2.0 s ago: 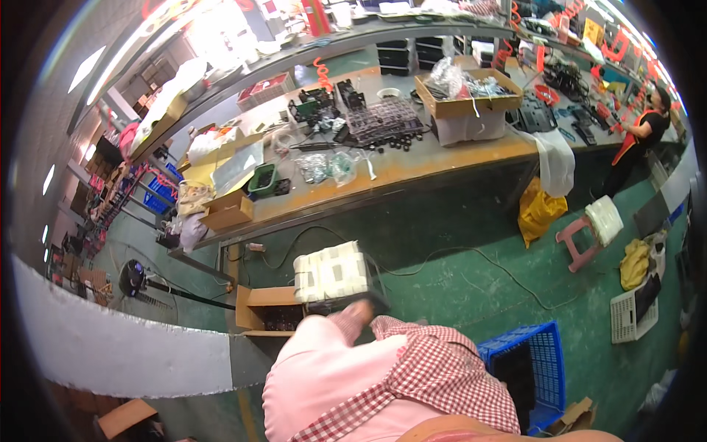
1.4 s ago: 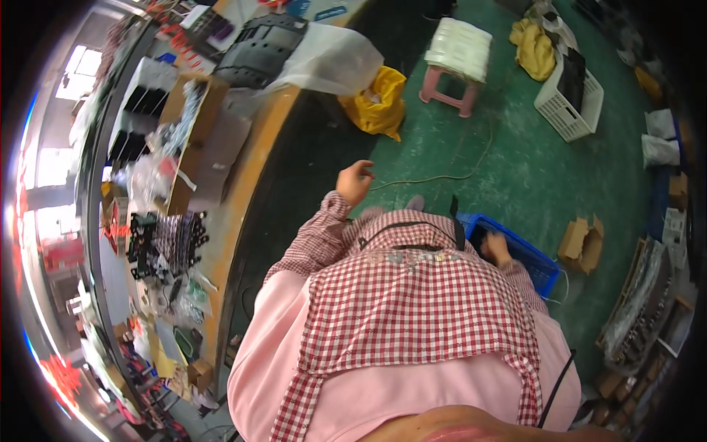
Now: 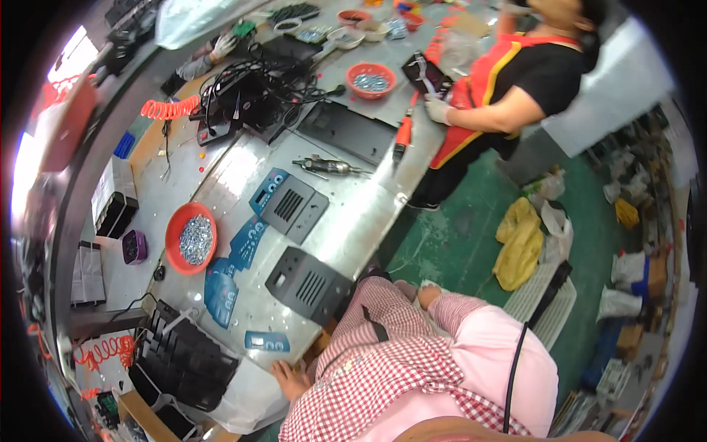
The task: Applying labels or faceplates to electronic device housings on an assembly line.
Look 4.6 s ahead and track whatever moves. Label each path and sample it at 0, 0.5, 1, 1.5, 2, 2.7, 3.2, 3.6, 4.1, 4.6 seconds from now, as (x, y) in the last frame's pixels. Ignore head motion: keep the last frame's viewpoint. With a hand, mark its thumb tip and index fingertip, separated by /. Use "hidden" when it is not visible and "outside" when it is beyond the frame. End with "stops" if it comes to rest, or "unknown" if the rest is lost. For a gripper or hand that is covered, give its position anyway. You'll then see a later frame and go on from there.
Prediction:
yellow plastic sack: (318, 318) (318, 318) (318, 318) (318, 318) (318, 318) (278, 379) (307, 338) (310, 332) (324, 323) (325, 342)
blue faceplate label: (266, 341) (266, 341) (266, 341) (266, 341) (266, 341) (266, 341) (266, 341) (266, 341) (279, 311) (283, 300)
left hand: (301, 374)/(281, 360) (313, 379)/(281, 372) (303, 380)/(284, 378) (314, 358)/(284, 367) (304, 373)/(290, 373) (287, 349)/(275, 352) (310, 360)/(297, 365) (315, 340)/(299, 340) (352, 332)/(347, 329) (310, 340)/(306, 338)
right hand: (419, 295)/(420, 290) (403, 282)/(403, 280) (398, 265)/(397, 263) (389, 245)/(387, 243) (377, 256)/(375, 255) (363, 224)/(362, 216) (366, 274)/(360, 275) (293, 330)/(280, 326) (286, 318)/(267, 297) (281, 302)/(271, 289)

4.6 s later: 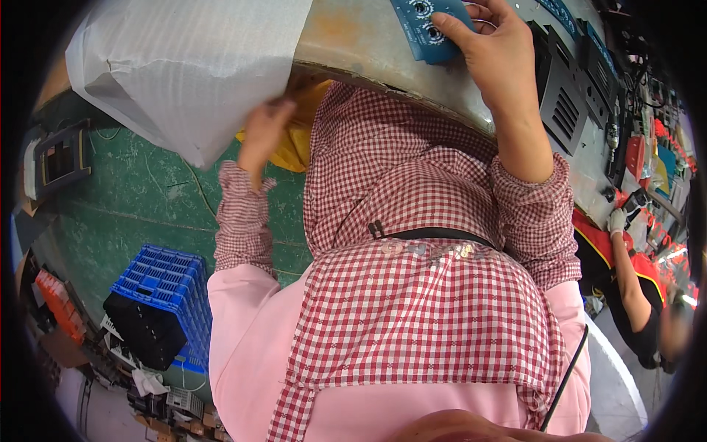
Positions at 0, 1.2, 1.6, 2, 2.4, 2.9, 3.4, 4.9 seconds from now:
blue faceplate label: (431, 24) (272, 158) (267, 152) (267, 150) (268, 152) (273, 153) (276, 162) (274, 18)
blue faceplate label: hidden (429, 39) (429, 39) (429, 39) (429, 39) (429, 39) (429, 39) (403, 20)
left hand: (289, 105)/(285, 98) (266, 134)/(302, 106) (263, 131)/(295, 103) (271, 151)/(280, 127) (281, 156)/(276, 135) (273, 160)/(272, 135) (278, 166)/(277, 140) (278, 10)/outside
right hand: (440, 17)/outside (303, 156)/(296, 147) (298, 151)/(292, 144) (296, 142)/(290, 138) (299, 144)/(293, 144) (317, 157)/(310, 154) (317, 172)/(301, 153) (389, 78)/(399, 65)

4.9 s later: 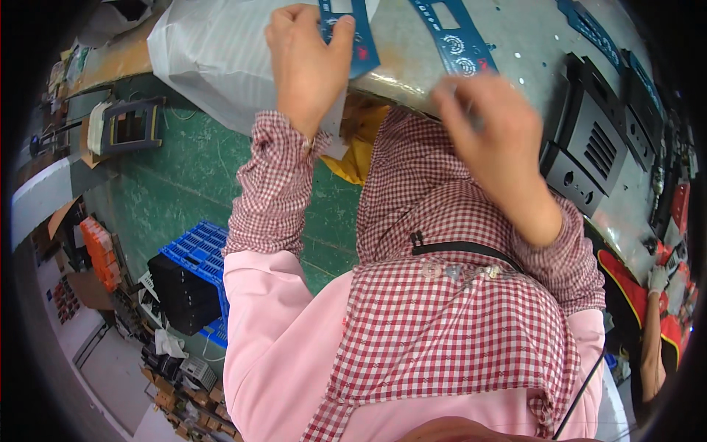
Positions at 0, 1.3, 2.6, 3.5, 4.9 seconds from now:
blue faceplate label: (456, 42) (346, 163) (340, 170) (339, 162) (332, 41)
blue faceplate label: hidden (475, 71) (475, 71) (475, 71) (448, 61)
left hand: (350, 26)/(322, 9) (363, 166)/(379, 149) (370, 168)/(368, 154) (337, 144)/(360, 120) (416, 65)/(383, 31)
right hand: (442, 94)/(451, 83) (385, 179)/(376, 160) (379, 177)/(369, 160) (374, 182)/(366, 161) (496, 53)/(509, 24)

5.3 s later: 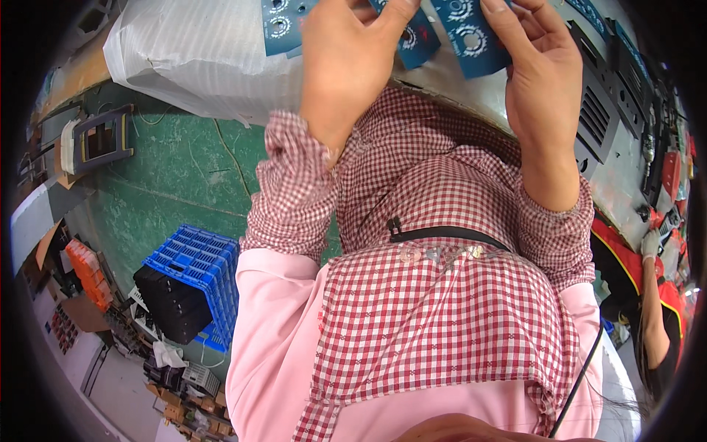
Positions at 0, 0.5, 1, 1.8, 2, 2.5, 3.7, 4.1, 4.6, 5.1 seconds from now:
blue faceplate label: (411, 28) (359, 61) (319, 93) (323, 106) (326, 111) (332, 110) (295, 24) stops
blue faceplate label: (470, 31) hidden hidden (407, 39) (407, 39) (407, 39) (331, 55) (313, 73) (317, 96) (319, 98)
left hand: outside (361, 59)/(366, 42) (366, 109)/(357, 75) (305, 87)/(320, 69) (316, 86)/(332, 73) (319, 102)/(324, 67) (338, 53)/(338, 33) (345, 85)/(337, 58) (370, 114)/(354, 86) (374, 120)/(356, 88)
right hand: (496, 2)/outside (451, 123)/(443, 83) (389, 88)/(382, 70) (397, 104)/(378, 72) (377, 112)/(372, 65) (387, 93)/(389, 77) (444, 60)/(419, 38) (392, 89)/(381, 72) (393, 93)/(383, 71) (394, 104)/(382, 78)

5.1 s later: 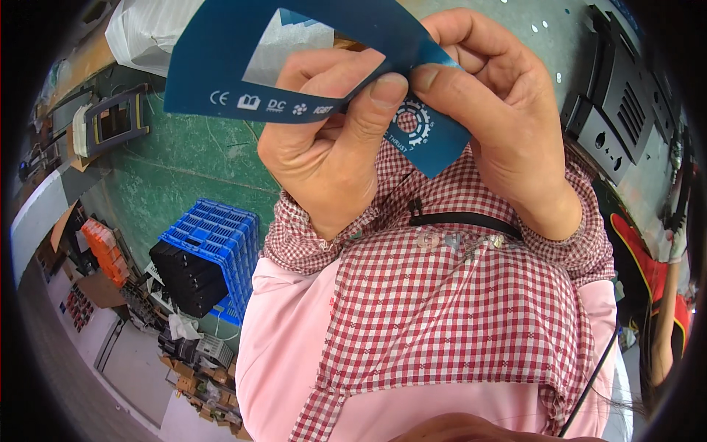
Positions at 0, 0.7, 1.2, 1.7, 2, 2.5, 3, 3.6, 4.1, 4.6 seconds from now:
blue faceplate label: (337, 69) (355, 61) (370, 71) (286, 23) outside outside (404, 22) hidden hidden hidden
left hand: (399, 94)/(379, 58) (346, 65)/(348, 30) (341, 64)/(364, 43) (284, 12)/outside outside outside outside unknown
right hand: (421, 78)/(407, 49) (433, 103)/(425, 86) (427, 104)/(420, 63) (420, 65)/(423, 56) outside outside (443, 33)/(429, 9) unknown

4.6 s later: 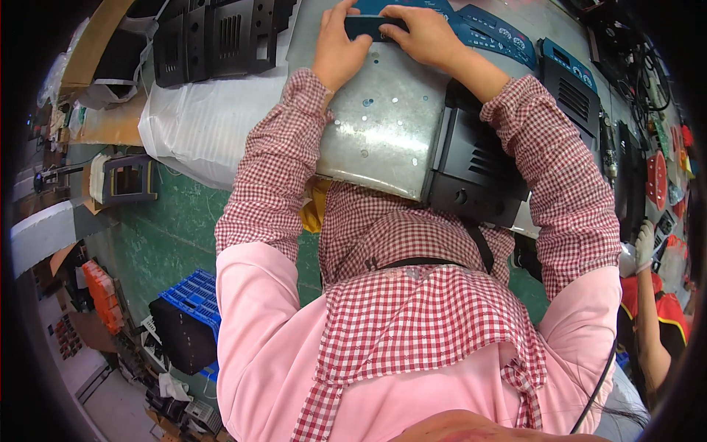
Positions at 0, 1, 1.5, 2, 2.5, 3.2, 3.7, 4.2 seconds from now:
small stack of blue faceplate labels: (373, 27) (327, 215) (318, 204) (313, 203) (314, 202) (310, 200) (303, 188) (309, 185)
left hand: (357, 40)/outside (316, 184)/(331, 172) (307, 180)/(322, 173) (300, 178)/(321, 169) (296, 181)/(313, 175) (306, 183)/(322, 174) (291, 177)/(308, 166) (306, 177)/(320, 176)
right hand: (387, 29)/(386, 18) (331, 200)/(340, 196) (324, 198)/(337, 191) (311, 195)/(316, 193) (315, 196)/(315, 192) (313, 190)/(312, 175) (322, 187)/(319, 178) (328, 179)/(329, 171)

